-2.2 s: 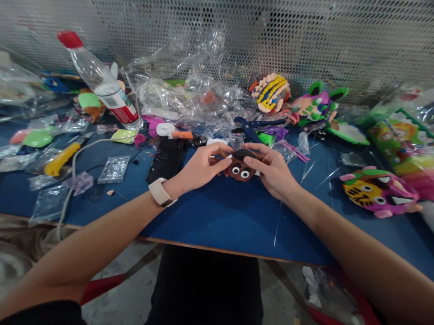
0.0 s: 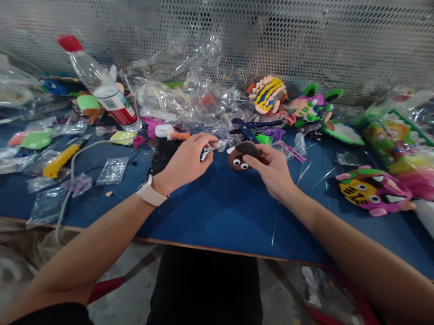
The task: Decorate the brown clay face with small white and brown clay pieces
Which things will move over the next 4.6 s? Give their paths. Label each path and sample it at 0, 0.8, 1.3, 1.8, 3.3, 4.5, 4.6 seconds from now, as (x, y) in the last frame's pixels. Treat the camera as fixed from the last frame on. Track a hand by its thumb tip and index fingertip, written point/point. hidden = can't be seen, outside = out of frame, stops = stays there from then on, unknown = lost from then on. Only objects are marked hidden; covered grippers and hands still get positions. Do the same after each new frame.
left hand: (213, 153)/(220, 144) (214, 161)/(218, 157) (234, 168)/(233, 168) (234, 170)/(233, 168) (234, 165)/(237, 166) stops
right hand: (243, 156)/(243, 150) (239, 162)/(239, 154) (242, 154)/(246, 144) (241, 157)/(248, 143) (238, 168)/(247, 140) stops

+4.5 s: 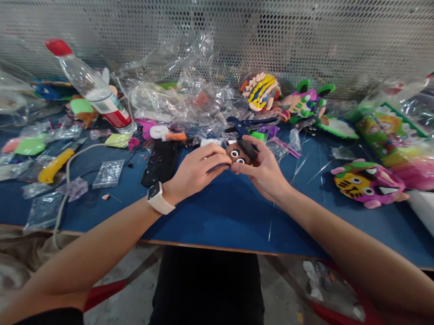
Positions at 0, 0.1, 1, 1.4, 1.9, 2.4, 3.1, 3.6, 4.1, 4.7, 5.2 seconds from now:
brown clay face with white eyes: (241, 154) (241, 155) (243, 152) (248, 146) (242, 150) (243, 149) (249, 145) (247, 146) (247, 147) (244, 150) (240, 151)
left hand: (229, 167)/(233, 166) (228, 166)/(233, 165) (226, 159)/(226, 160) (232, 174)/(225, 182) (229, 156)/(227, 159) (228, 156)/(223, 164) (238, 177)/(221, 189) (241, 198)/(221, 201) (152, 287)/(180, 264) (197, 280)/(210, 273) outside
right hand: (231, 166)/(241, 138) (231, 166)/(241, 138) (232, 165)/(245, 136) (237, 159)/(254, 126) (233, 163)/(252, 127) (234, 160)/(253, 129) (241, 154)/(261, 124) (239, 155)/(258, 128) (238, 155)/(258, 130) (236, 159)/(253, 132) (233, 161)/(249, 133)

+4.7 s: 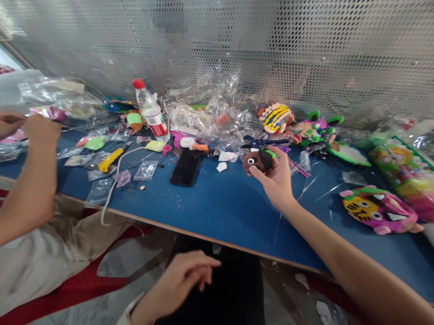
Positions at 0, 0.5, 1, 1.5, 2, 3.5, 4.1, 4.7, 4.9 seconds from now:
brown clay face with white eyes: (258, 162) (255, 163) (255, 163) (260, 158) (258, 162) (257, 158) (261, 160) (249, 187) (249, 188)
left hand: (209, 265)/(219, 263) (131, 291)/(172, 300) (225, 177)/(226, 180) (249, 155)/(247, 163) (252, 164)/(245, 167) (252, 167)/(242, 177) (244, 161)/(233, 173) (214, 155)/(213, 149) (216, 154)/(213, 149)
right hand: (251, 169)/(267, 148) (248, 170)/(263, 149) (250, 167)/(264, 148) (256, 161)/(268, 146) (256, 162)/(263, 147) (250, 167)/(267, 146) (257, 165)/(272, 145) (244, 177)/(246, 168) (246, 173)/(247, 166)

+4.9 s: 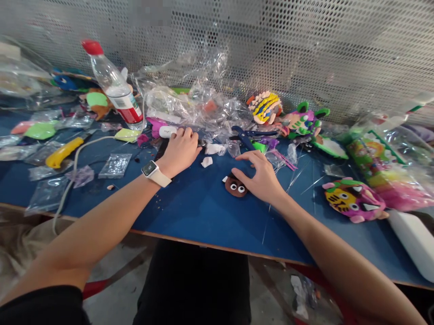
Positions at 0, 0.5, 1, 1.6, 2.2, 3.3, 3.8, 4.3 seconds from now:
black clay lump in clear wrapper: (201, 144) (229, 157) (228, 163) (228, 165) (203, 138) (198, 145) stops
left hand: (201, 147)/(197, 142) (231, 163)/(232, 155) (236, 163)/(233, 167) (237, 163)/(231, 173) (212, 140)/(212, 143) (236, 165)/(240, 163) (237, 167)/(241, 163) (238, 171)/(235, 169)
right hand: (234, 169)/(235, 161) (247, 159)/(244, 158) (250, 159)/(243, 159) (237, 172)/(237, 167) (280, 138)/(277, 141) (238, 165)/(238, 144) (239, 162)/(243, 159) (233, 171)/(240, 170)

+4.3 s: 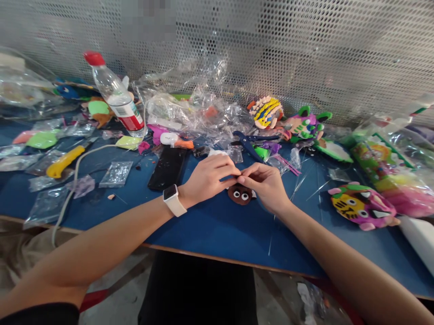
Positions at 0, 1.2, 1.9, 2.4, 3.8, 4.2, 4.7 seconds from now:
tiny dark clay strip: (239, 176) hidden hidden (238, 171) (238, 175) (238, 175) (240, 187)
left hand: (242, 179)/(238, 177) (238, 179)/(240, 175) (240, 176)/(242, 173) (240, 174)/(240, 169) (241, 179)/(241, 174) (240, 179)/(242, 173) (238, 189)/(240, 186)
right hand: (236, 179)/(243, 178) (237, 175)/(238, 160) (240, 172)/(241, 159) (244, 170)/(243, 167) (239, 175)/(243, 171) (239, 176)/(243, 169) (240, 193)/(242, 185)

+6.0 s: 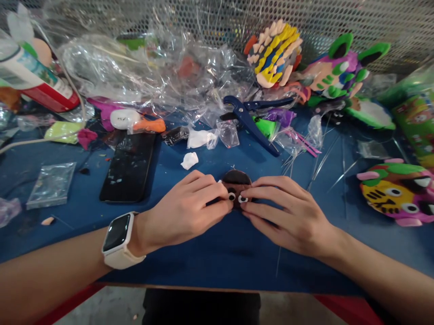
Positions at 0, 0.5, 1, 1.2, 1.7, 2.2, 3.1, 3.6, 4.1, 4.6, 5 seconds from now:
left hand: (227, 204)/(228, 210) (227, 203)/(223, 210) (229, 209)/(226, 214) (234, 214)/(230, 217) (229, 210)/(228, 214) (226, 207)/(223, 214) (230, 219)/(242, 210) (230, 218)/(246, 208) (231, 209)/(233, 209) (235, 211)/(231, 212) (235, 217)/(233, 211)
right hand: (249, 208)/(240, 210) (249, 208)/(241, 210) (248, 206)/(242, 209) (248, 207)/(243, 209) (250, 207)/(242, 209) (249, 208)/(241, 210) (258, 190)/(254, 196) (249, 189)/(243, 172) (249, 187)/(241, 175) (249, 186)/(240, 176) (249, 188)/(244, 177)

